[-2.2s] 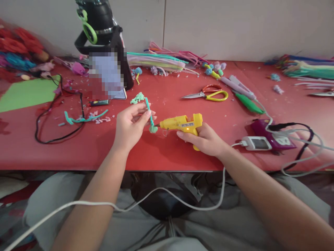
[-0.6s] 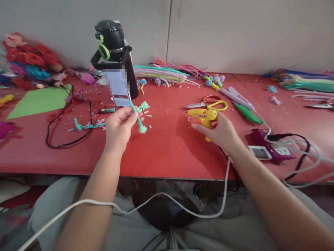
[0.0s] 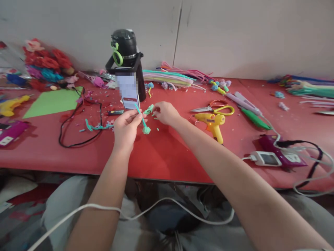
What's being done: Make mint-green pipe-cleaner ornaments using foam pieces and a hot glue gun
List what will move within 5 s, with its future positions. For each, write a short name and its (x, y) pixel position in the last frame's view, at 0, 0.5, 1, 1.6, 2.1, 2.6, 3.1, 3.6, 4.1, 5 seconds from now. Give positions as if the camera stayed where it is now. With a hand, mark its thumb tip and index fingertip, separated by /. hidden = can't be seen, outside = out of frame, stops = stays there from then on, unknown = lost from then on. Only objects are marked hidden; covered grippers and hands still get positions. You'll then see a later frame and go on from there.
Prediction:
mint-green pipe-cleaner ornament with stem: (144, 122) (146, 122) (146, 123) (170, 136) (181, 142) (180, 141) (174, 131) (176, 131) (176, 131) (175, 126)
small mint-green foam piece: hidden hidden hidden (176, 129) (185, 138) (185, 136) (185, 137) (182, 139) (181, 140) hidden
left hand: (144, 114)/(143, 110) (146, 115)/(145, 111) (147, 115)/(145, 112) (175, 129)/(171, 129) (187, 136)/(181, 133) (187, 134)/(181, 130) (176, 124)/(173, 120) (178, 125)/(174, 122) (180, 125)/(175, 123) (180, 127)/(175, 120)
right hand: (157, 114)/(153, 114) (155, 111)/(151, 110) (155, 110)/(152, 112) (178, 128)/(179, 134) (186, 136)/(186, 142) (186, 135)/(185, 141) (187, 136)/(189, 144) (183, 135)/(184, 145) (180, 138)/(185, 148) (187, 135)/(185, 136)

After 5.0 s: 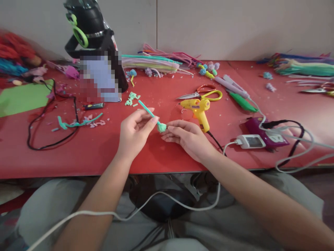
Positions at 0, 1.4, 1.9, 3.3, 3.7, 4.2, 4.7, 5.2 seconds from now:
mint-green pipe-cleaner ornament with stem: (154, 117) (159, 120) (151, 118) (148, 117) (148, 117) (148, 116) (146, 115) (136, 112)
yellow hot glue gun: (199, 107) (199, 107) (199, 107) (184, 125) stops
left hand: (159, 118)/(155, 111) (163, 123)/(162, 119) (154, 119)/(152, 114) (152, 118)/(148, 116) (152, 119)/(148, 117) (152, 118)/(148, 116) (149, 117)/(147, 116) (138, 113)/(135, 110)
right hand: (166, 126)/(167, 127) (163, 128)/(168, 130) (184, 124)/(204, 134) (175, 134)/(173, 132) (176, 134)/(174, 133) (176, 134)/(175, 134) (176, 135)/(176, 134) (176, 132)/(176, 131)

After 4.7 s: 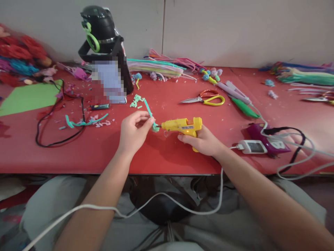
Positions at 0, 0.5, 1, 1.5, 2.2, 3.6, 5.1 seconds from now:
mint-green pipe-cleaner ornament with stem: (151, 117) (142, 113) (130, 109) (127, 112) (140, 116) (168, 133) (164, 126)
yellow hot glue gun: (187, 128) (187, 126) (201, 114) stops
small mint-green foam piece: hidden hidden hidden hidden (143, 107) (172, 129) (168, 135)
left hand: (154, 119)/(152, 118) (144, 114)/(141, 112) (132, 111)/(129, 108) (130, 112)/(127, 110) (142, 115)/(139, 114) (172, 129)/(171, 133) (165, 125)/(165, 127)
right hand: (179, 137)/(180, 136) (179, 134)/(180, 134) (195, 101)/(199, 91) (134, 108)/(137, 107) (145, 106)/(150, 112) (173, 124)/(177, 136) (172, 136)/(170, 139)

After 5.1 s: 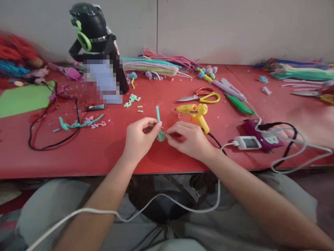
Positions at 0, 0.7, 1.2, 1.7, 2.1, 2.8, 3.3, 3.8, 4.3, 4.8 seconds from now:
mint-green pipe-cleaner ornament with stem: (160, 125) (159, 125) (158, 125) (156, 122) (157, 119) (162, 122) (161, 123) (150, 120) (128, 113) (120, 111)
left hand: (161, 124)/(161, 126) (162, 124)/(161, 127) (162, 123)/(160, 127) (160, 120)/(158, 124) (160, 118)/(158, 122) (164, 123)/(162, 124) (164, 123)/(162, 124) (154, 119)/(150, 120) (131, 111)/(126, 110) (122, 107)/(119, 106)
right hand: (168, 135)/(166, 138) (168, 136)/(164, 140) (167, 137)/(164, 141) (169, 135)/(166, 139) (164, 131)/(174, 132) (162, 133)/(179, 132) (163, 134)/(180, 133) (173, 131)/(177, 138) (151, 112)/(147, 112) (138, 121)/(139, 121)

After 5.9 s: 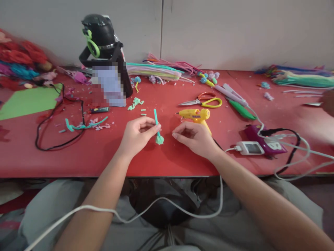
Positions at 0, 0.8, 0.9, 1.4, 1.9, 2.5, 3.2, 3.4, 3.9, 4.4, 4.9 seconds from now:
mint-green pipe-cleaner ornament with stem: (158, 128) (163, 132) (163, 131) (164, 132) (164, 133) (163, 130) (164, 131) (164, 131) (163, 129) (162, 128) (163, 126)
small mint-green foam piece: (172, 133) (168, 138) (168, 137) (168, 139) (168, 140) (167, 137) (168, 138) (168, 138) (168, 138) hidden hidden
left hand: (163, 126)/(158, 127) (169, 131)/(163, 131) (170, 131)/(163, 130) (171, 132)/(163, 131) (171, 131)/(165, 131) (166, 129)/(162, 129) (167, 129)/(163, 130) (167, 130)/(163, 130) (168, 129)/(163, 129) (166, 127)/(162, 128) (167, 125)/(162, 125)
right hand: (172, 134)/(174, 135) (170, 138)/(171, 139) (170, 137)/(171, 139) (172, 136)/(172, 140) (173, 138)/(171, 142) (171, 139)/(170, 141) (171, 140)/(171, 142) (173, 140)/(171, 143) (173, 140)/(170, 144) (172, 140)/(169, 144) (169, 134)/(177, 135)

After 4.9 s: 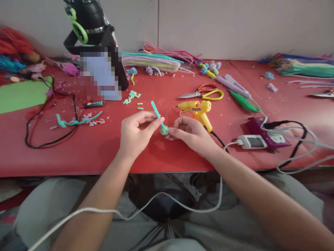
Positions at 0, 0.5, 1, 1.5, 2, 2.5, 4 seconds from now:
mint-green pipe-cleaner ornament with stem: (160, 120) (163, 121) (164, 122) (164, 122) (164, 122) (162, 121) (148, 117)
left hand: (164, 119)/(160, 119) (167, 123)/(164, 121) (168, 124)/(166, 122) (168, 123)/(164, 121) (168, 123)/(165, 122) (167, 122)/(162, 122) (144, 110)/(141, 110)

